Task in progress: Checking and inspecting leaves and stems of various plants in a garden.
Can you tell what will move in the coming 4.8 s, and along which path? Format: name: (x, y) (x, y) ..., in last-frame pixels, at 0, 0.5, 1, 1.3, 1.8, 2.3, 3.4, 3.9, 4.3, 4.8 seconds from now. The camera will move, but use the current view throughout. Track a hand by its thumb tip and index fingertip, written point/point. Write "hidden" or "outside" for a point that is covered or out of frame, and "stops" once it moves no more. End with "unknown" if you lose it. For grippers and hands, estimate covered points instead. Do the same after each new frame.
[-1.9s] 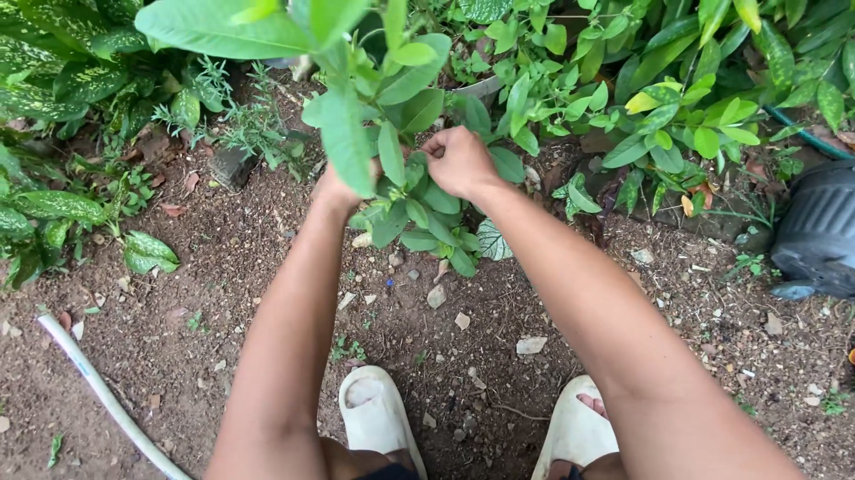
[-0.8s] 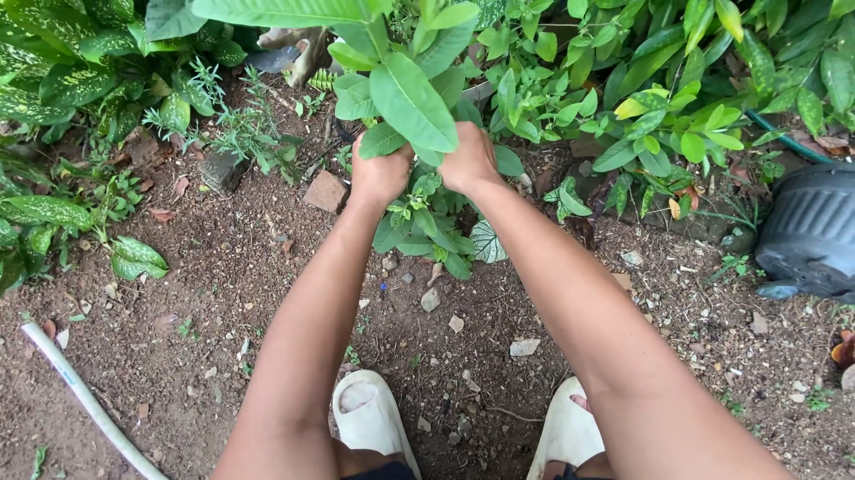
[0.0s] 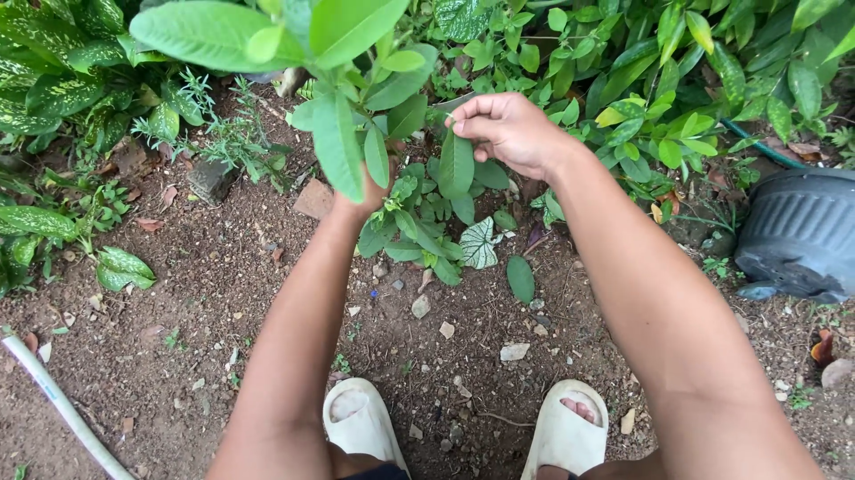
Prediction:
tall broad-leaved sapling: (345, 83) (337, 106) (339, 98) (376, 108) (368, 107) (424, 155) (424, 155) (424, 155) (224, 167) (209, 160)
large oval green leaf: (456, 163) (465, 157) (465, 136) (464, 136) (465, 138) (465, 124) (451, 202) (462, 202) (466, 304) (466, 304)
dark green leaf: hidden hidden hidden hidden hidden (308, 222) (458, 214) hidden hidden hidden
left hand: (393, 159)/(396, 144) (376, 155)/(378, 136) (388, 168)/(382, 159) (393, 179)/(394, 161) (400, 182)/(399, 173) (314, 187)/(311, 181) (451, 168)/(447, 150) (435, 229)/(427, 215) (317, 195)/(318, 197) (342, 189)/(314, 178)
right hand: (456, 126)/(450, 126) (464, 113)/(460, 112) (472, 96)/(467, 92) (476, 90)/(470, 85) (477, 95)/(470, 90) (482, 80)/(475, 66) (471, 171)/(461, 150) (495, 202)/(484, 189) (456, 208)/(456, 167) (360, 210)/(369, 170)

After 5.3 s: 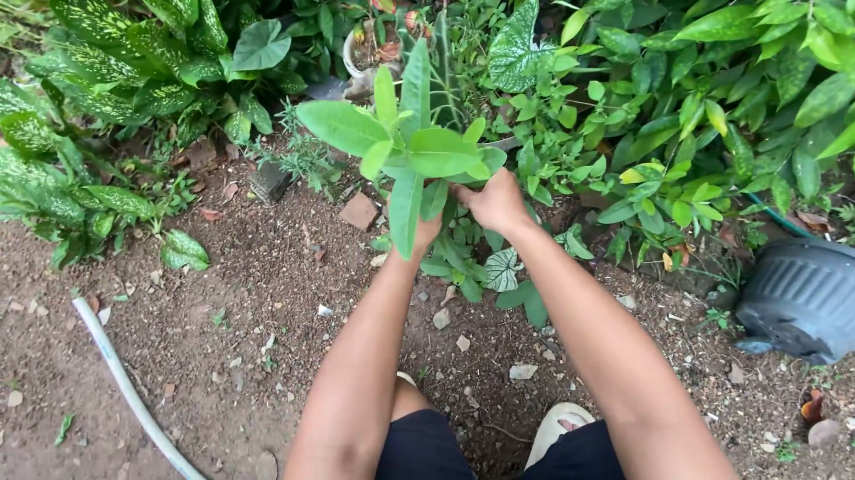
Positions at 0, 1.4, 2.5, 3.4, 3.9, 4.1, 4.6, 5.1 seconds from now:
tall broad-leaved sapling: (407, 147) (436, 143) (444, 138) (476, 130) (336, 173) (336, 173) (336, 173) (317, 138)
left hand: (439, 190)/(434, 176) (434, 182)/(434, 177) (421, 179)/(426, 180) (421, 183)/(430, 189) (424, 244)/(426, 247) (463, 300)/(463, 304) (497, 266)/(503, 248) (342, 199)/(329, 206)
right hand: (454, 190)/(456, 165) (474, 182)/(458, 188) (439, 187)/(440, 171) (430, 191)/(433, 168) (468, 187)/(466, 176) (511, 197)/(504, 195) (545, 246)/(547, 251) (417, 213)/(417, 214)

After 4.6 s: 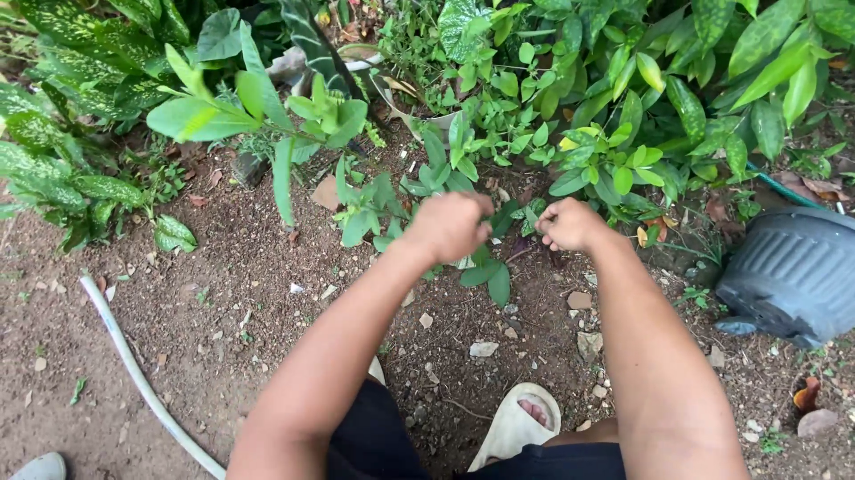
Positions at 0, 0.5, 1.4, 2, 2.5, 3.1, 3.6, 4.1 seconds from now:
tall broad-leaved sapling: (278, 127) (288, 101) (341, 111) (354, 124) (355, 119) (341, 106) (316, 111) (314, 121)
left hand: (478, 240)/(485, 222) (328, 173)/(316, 180) (372, 165)/(371, 154) (381, 166)/(375, 153) (386, 166)/(382, 152) (381, 147)/(385, 155) (353, 138)/(354, 142) (348, 161)/(348, 162)
right hand: (534, 226)/(536, 231) (399, 186)/(401, 188) (378, 158)/(376, 167) (388, 158)/(384, 162) (392, 161)/(392, 159) (412, 166)/(406, 170) (462, 236)/(468, 241) (506, 246)/(510, 246)

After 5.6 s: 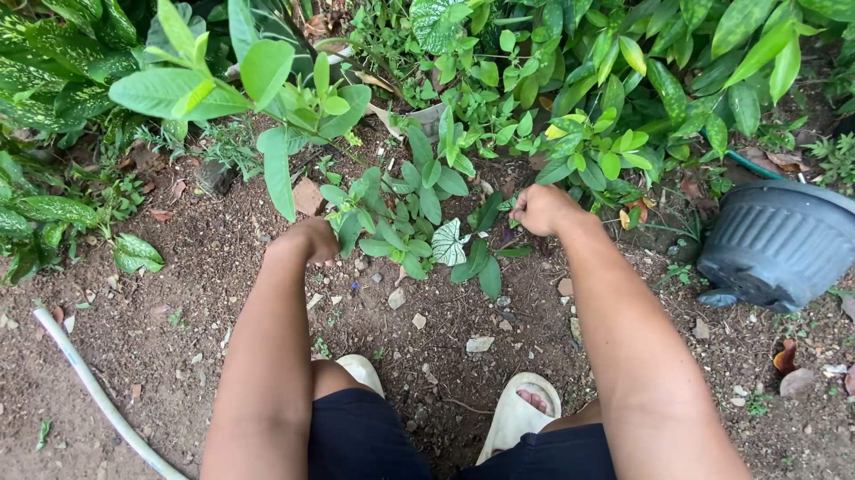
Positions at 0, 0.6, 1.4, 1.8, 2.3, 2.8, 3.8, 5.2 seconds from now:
small-leaved plant sprig: hidden hidden (513, 129) (512, 138) (523, 145) (516, 135) (511, 116) (520, 129)
left hand: (330, 252)/(325, 250) (445, 229)/(424, 259) (489, 141)/(486, 136) (508, 142)/(504, 150) (505, 153)/(506, 146) (512, 153)/(513, 154) (508, 159)/(508, 140) (500, 156)/(507, 140)
right hand: (517, 217)/(514, 215) (498, 202)/(493, 197) (546, 151)/(552, 139) (517, 171)/(513, 169) (543, 133)/(544, 122) (522, 159)/(528, 154) (526, 145)/(526, 135) (554, 143)/(554, 143)

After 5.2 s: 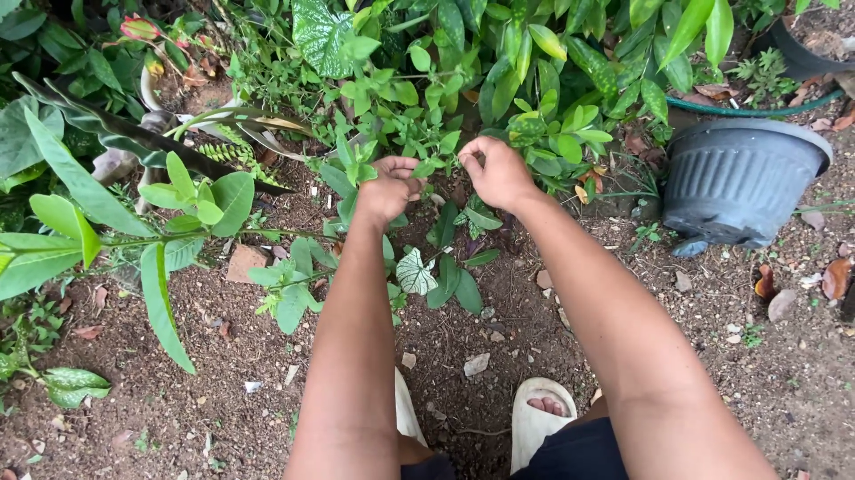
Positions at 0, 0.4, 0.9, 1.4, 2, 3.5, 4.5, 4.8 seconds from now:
small-leaved plant sprig: (427, 149) (421, 149) (413, 147) (416, 145) (408, 154) (412, 158) (417, 149) (416, 151)
left hand: (419, 180)/(420, 161) (419, 177)/(424, 166) (422, 166)/(414, 157) (418, 165)/(409, 154) (411, 177)/(404, 169) (422, 185)/(410, 171) (437, 172)/(432, 161) (432, 174)/(429, 169)
right hand: (465, 155)/(465, 153) (446, 164)/(445, 165) (428, 177)/(429, 172) (472, 171)/(469, 169) (439, 178)/(433, 167) (446, 177)/(444, 179) (439, 165)/(438, 166) (435, 176)/(440, 170)

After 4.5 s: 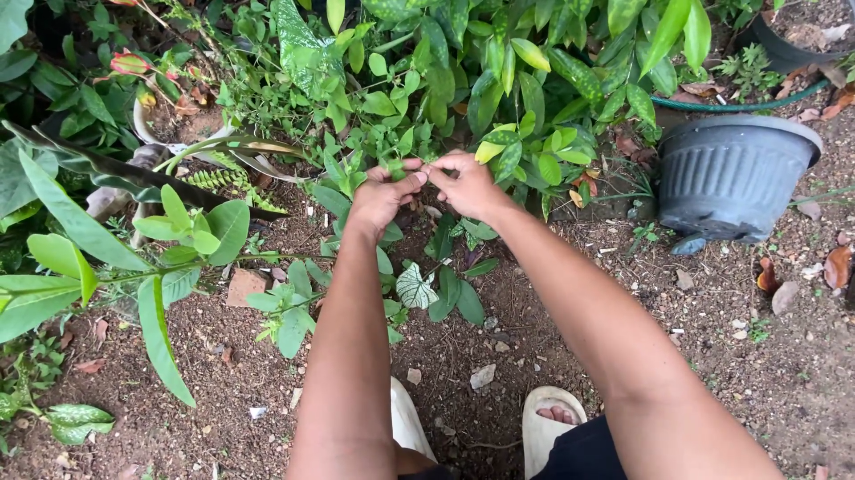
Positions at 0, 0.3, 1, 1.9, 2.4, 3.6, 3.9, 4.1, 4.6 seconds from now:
tiny light green leaf: hidden hidden hidden hidden hidden (422, 162) (421, 159) (440, 148) (460, 160)
left hand: (424, 176)/(419, 166) (420, 179)/(417, 174) (421, 180)/(422, 178) (385, 179)/(389, 173) (401, 173)/(401, 164) (419, 181)/(401, 181) (417, 182)/(410, 184) (413, 180)/(395, 175) (407, 172)/(413, 174)
right hand: (426, 169)/(426, 171) (423, 181)/(428, 175) (426, 180)/(425, 170) (441, 169)/(439, 156) (420, 184)/(423, 161) (426, 180)/(434, 177) (424, 176)/(434, 173) (442, 164)/(450, 163) (466, 169)/(469, 171)

